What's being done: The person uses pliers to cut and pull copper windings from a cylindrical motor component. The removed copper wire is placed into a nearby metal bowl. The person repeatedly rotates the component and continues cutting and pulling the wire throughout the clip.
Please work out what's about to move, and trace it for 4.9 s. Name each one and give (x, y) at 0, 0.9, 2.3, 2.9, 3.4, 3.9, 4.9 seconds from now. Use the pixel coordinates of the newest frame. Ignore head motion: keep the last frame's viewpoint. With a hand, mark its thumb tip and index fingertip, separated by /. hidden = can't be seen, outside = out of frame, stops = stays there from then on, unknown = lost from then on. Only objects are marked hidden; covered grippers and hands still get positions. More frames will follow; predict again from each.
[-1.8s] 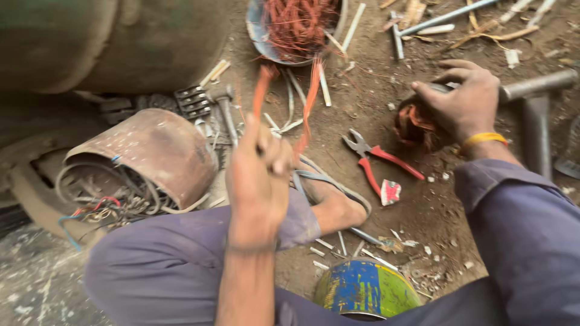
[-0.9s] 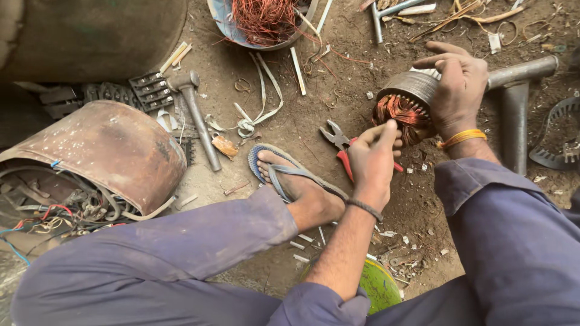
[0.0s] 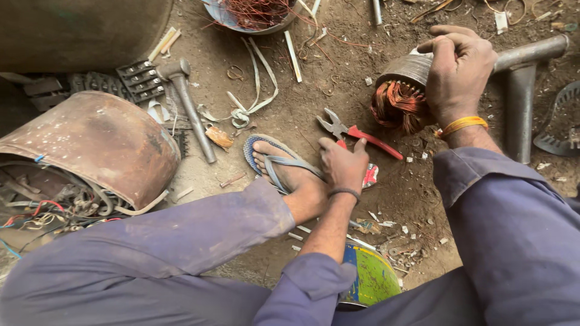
red-handled pliers: (346, 134) (340, 135) (374, 150) (377, 169) (378, 157) (379, 141) (385, 147)
left hand: (363, 141)/(334, 146) (359, 145)/(356, 155) (390, 161)/(380, 179) (388, 187)/(374, 198) (389, 172)/(378, 187) (388, 155)/(382, 170) (393, 160)/(376, 169)
right hand: (448, 49)/(424, 42) (456, 39)/(429, 40) (392, 67)/(414, 57) (397, 72)/(424, 48) (396, 72)/(421, 48) (394, 73)/(417, 49) (395, 74)/(422, 52)

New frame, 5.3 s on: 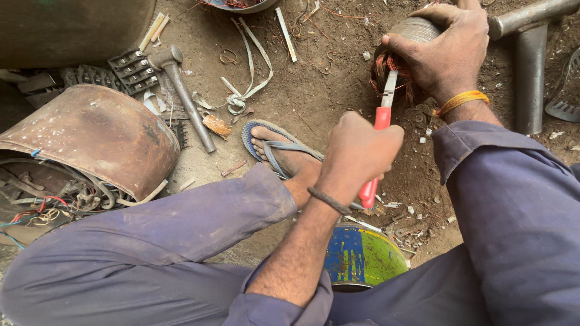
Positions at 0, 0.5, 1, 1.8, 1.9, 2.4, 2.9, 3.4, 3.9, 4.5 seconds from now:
red-handled pliers: (382, 116) (388, 140) (385, 136) (377, 115) (381, 124) (382, 134) (376, 115) (369, 164) (374, 118) (318, 146)
thin copper wire strands: hidden hidden hidden hidden hidden hidden hidden (394, 107) (396, 110) (378, 108)
left hand: (390, 134)/(382, 151) (407, 168)/(400, 172) (401, 165)/(388, 172) (389, 141)/(378, 154) (387, 151)/(379, 167) (398, 159)/(387, 168) (387, 143)/(381, 155) (380, 187)/(370, 187) (386, 147)/(379, 155) (338, 157)/(335, 160)
right hand: (394, 45)/(423, 21) (396, 45)/(424, 17) (391, 44)/(417, 17) (392, 42)/(416, 18) (392, 40)/(418, 15) (389, 47)/(412, 22) (383, 46)/(408, 23) (382, 44)/(405, 20) (381, 45)/(403, 23) (385, 42)/(408, 19)

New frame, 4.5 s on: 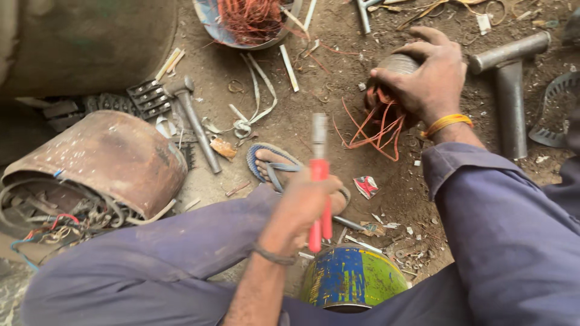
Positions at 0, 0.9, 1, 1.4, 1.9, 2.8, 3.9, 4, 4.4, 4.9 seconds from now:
red-handled pliers: (319, 168) (280, 104) stops
thin copper wire strands: (373, 134) (404, 129) (396, 133) hidden hidden hidden hidden hidden hidden hidden
left hand: (338, 179)/(335, 182) (400, 129)/(395, 154) (393, 139)/(387, 164) (375, 82)/(383, 95) (335, 94)/(348, 144) (377, 86)/(378, 106) (395, 93)/(386, 115) (393, 96)/(387, 113) (387, 103)/(393, 121) (314, 110)/(278, 118)
right hand: (379, 75)/(399, 55) (373, 79)/(393, 59) (368, 85)/(387, 64) (371, 75)/(387, 55) (382, 62)/(406, 42) (419, 56)/(414, 47) (423, 65)/(420, 51) (422, 63)/(420, 52) (425, 62)/(422, 51) (432, 57)/(426, 46)

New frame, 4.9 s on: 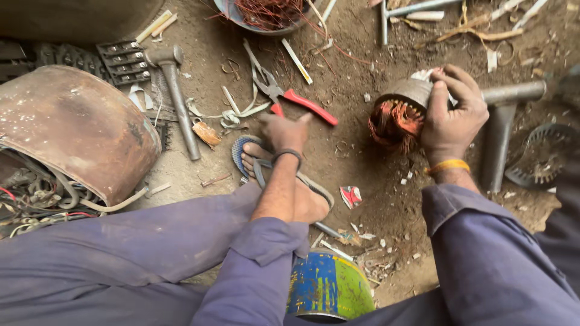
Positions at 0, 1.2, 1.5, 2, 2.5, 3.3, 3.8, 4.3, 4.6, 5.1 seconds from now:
red-handled pliers: (280, 97) (373, 160) (365, 161) (364, 162) (370, 179) (389, 191) (375, 176) (383, 175) (396, 178) (399, 184)
left hand: (311, 110)/(270, 110) (378, 177)/(358, 193) (366, 181)/(345, 189) (359, 185)/(341, 190) (381, 194)/(356, 193) (392, 224)/(387, 223) (373, 210)/(365, 216) (382, 199)/(377, 207) (399, 202)/(390, 197) (401, 214)/(388, 211)
right hand: (441, 83)/(437, 71) (427, 82)/(426, 69) (426, 83)/(425, 70) (422, 83)/(424, 71) (380, 102)/(405, 86) (386, 108)/(408, 87) (391, 98)/(411, 78) (386, 96)/(408, 77) (389, 97)/(413, 74) (388, 104)/(411, 82)

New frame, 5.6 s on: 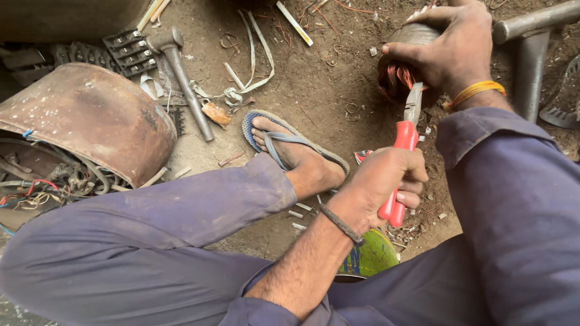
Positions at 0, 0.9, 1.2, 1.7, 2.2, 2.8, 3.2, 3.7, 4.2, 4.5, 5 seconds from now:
red-handled pliers: (407, 132) (401, 129) (413, 131) (397, 144) (336, 99) (329, 97) stops
bundle of copper wire: hidden hidden hidden (407, 78) (413, 84) (415, 85) (407, 74) (412, 76) (410, 85) (418, 91) (410, 75)
left hand: (423, 170)/(413, 162) (404, 160)/(388, 150) (420, 166)/(403, 159) (399, 176)/(381, 160) (373, 103)/(363, 107) (406, 73)/(418, 72) (416, 54)/(424, 75) (420, 72)/(424, 87) (413, 67)/(425, 83) (405, 79)/(412, 71) (452, 77)/(432, 92)
right hand: (395, 55)/(417, 29) (393, 29)/(415, 12) (415, 14)/(420, 8) (418, 14)/(421, 10) (421, 15)/(418, 8) (390, 38)/(414, 13) (390, 51)/(419, 17) (398, 40)/(427, 16) (396, 38)/(423, 11) (390, 47)/(422, 14) (399, 35)/(433, 10)

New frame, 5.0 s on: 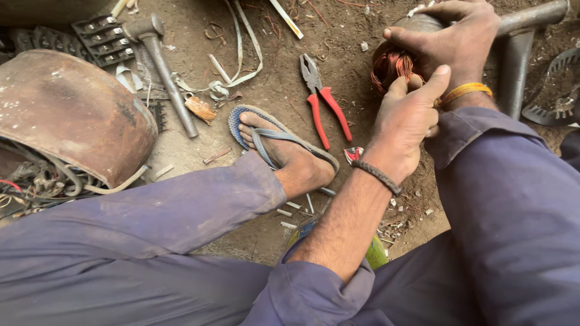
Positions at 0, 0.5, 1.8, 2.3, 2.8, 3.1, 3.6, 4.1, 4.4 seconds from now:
cylindrical motor stator with copper windings: (404, 51) (433, 15) (391, 35) (389, 47) (388, 50) (388, 48) (387, 51) (397, 49) (397, 56)
bundle of copper wire: (402, 71) (389, 142) (388, 69) outside outside outside outside outside outside
left hand: (444, 74)/(424, 89) (379, 126)/(400, 185) (388, 36)/(396, 64) outside/(243, 40) outside outside outside (396, 77)/(374, 59) (410, 83)/(382, 59)
right hand: (391, 30)/(424, 5) outside outside outside outside outside (400, 4)/outside (407, 25)/(416, 1) (420, 46)/(427, 28)

